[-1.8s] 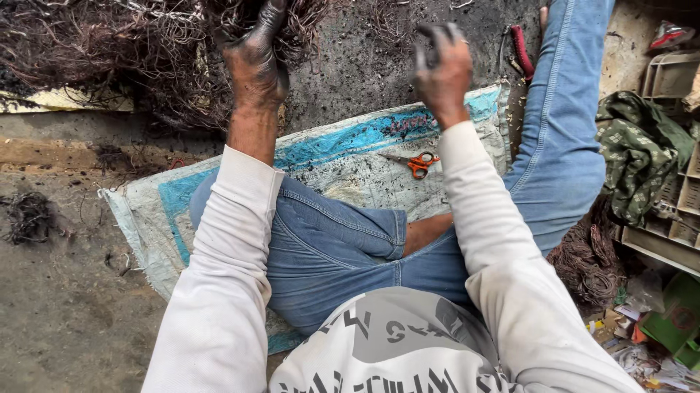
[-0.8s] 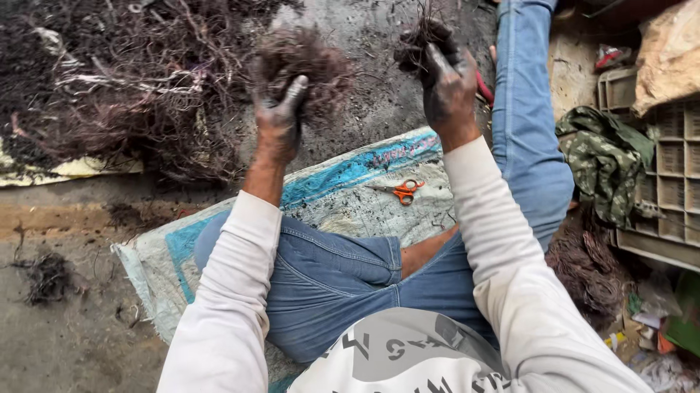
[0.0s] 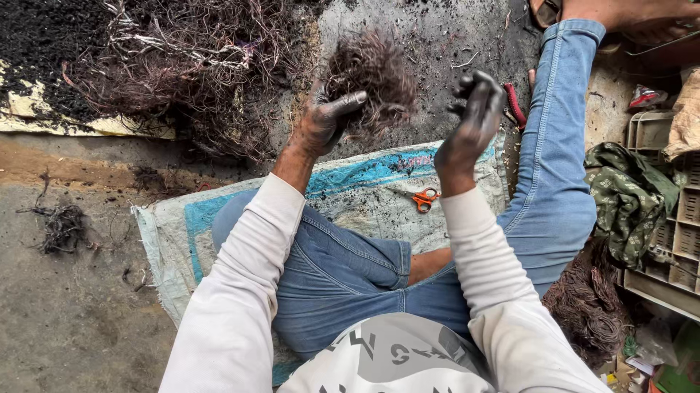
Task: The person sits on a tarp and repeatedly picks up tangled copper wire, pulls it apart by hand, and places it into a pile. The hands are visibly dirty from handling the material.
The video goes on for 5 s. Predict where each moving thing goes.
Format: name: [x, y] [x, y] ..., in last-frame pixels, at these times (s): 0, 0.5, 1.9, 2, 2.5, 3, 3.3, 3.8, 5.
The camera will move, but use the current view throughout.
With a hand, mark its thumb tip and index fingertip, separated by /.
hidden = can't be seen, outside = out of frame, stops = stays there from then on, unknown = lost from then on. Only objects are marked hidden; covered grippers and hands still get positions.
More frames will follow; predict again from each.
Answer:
tangled copper wire bundle: [370, 79] [375, 107] [372, 76] [366, 76] [384, 106] [379, 98] [378, 94] [379, 96] [400, 132]
left hand: [363, 114]/[373, 102] [357, 121]/[358, 97] [365, 90]/[354, 66] [377, 100]/[367, 71] [382, 112]/[385, 89] [375, 96]/[370, 77] [370, 100]/[369, 78] [382, 110]/[376, 77] [413, 142]/[409, 126]
right hand: [486, 89]/[473, 77] [479, 46]/[419, 28] [380, 109]/[457, 76] [386, 88]/[469, 51] [380, 134]/[394, 27] [481, 73]/[458, 59] [420, 128]/[425, 122] [417, 123]/[419, 120] [430, 133]/[422, 128]

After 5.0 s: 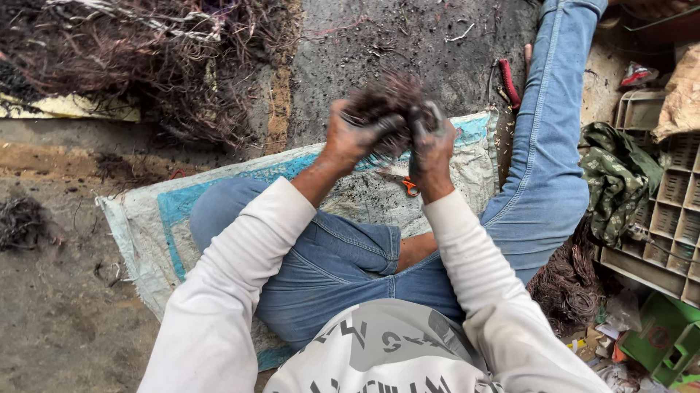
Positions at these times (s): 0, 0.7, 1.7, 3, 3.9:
tangled copper wire bundle: [388, 109] [279, 53] [336, 62] [315, 43] [333, 57]
left hand: [402, 120]/[398, 102] [258, 47]/[268, 45] [331, 57]/[328, 36] [320, 56]/[293, 34] [344, 80]/[314, 45]
right hand: [420, 111]/[411, 104] [399, 25]/[427, 9] [434, 42]/[436, 18] [411, 100]/[428, 71] [373, 68]/[377, 65]

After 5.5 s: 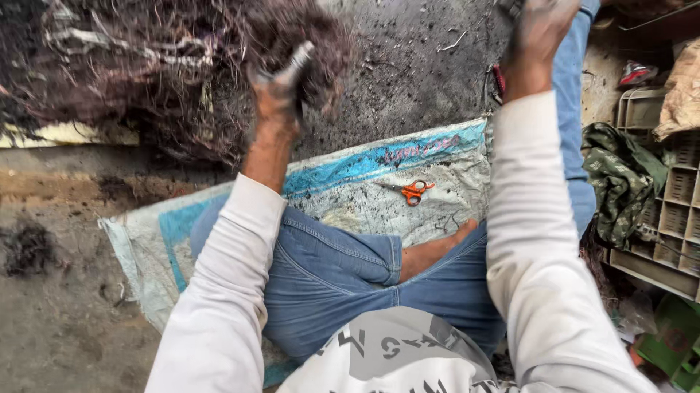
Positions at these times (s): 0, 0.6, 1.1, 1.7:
tangled copper wire bundle: [297, 46] [236, 70] [280, 72] [290, 63]
left hand: [290, 62]/[265, 28] [181, 57]/[208, 28] [239, 51]/[245, 36] [264, 53]/[256, 30]
right hand: outside [463, 75]/[467, 64] [395, 72]/[405, 70] [406, 65]/[416, 50]

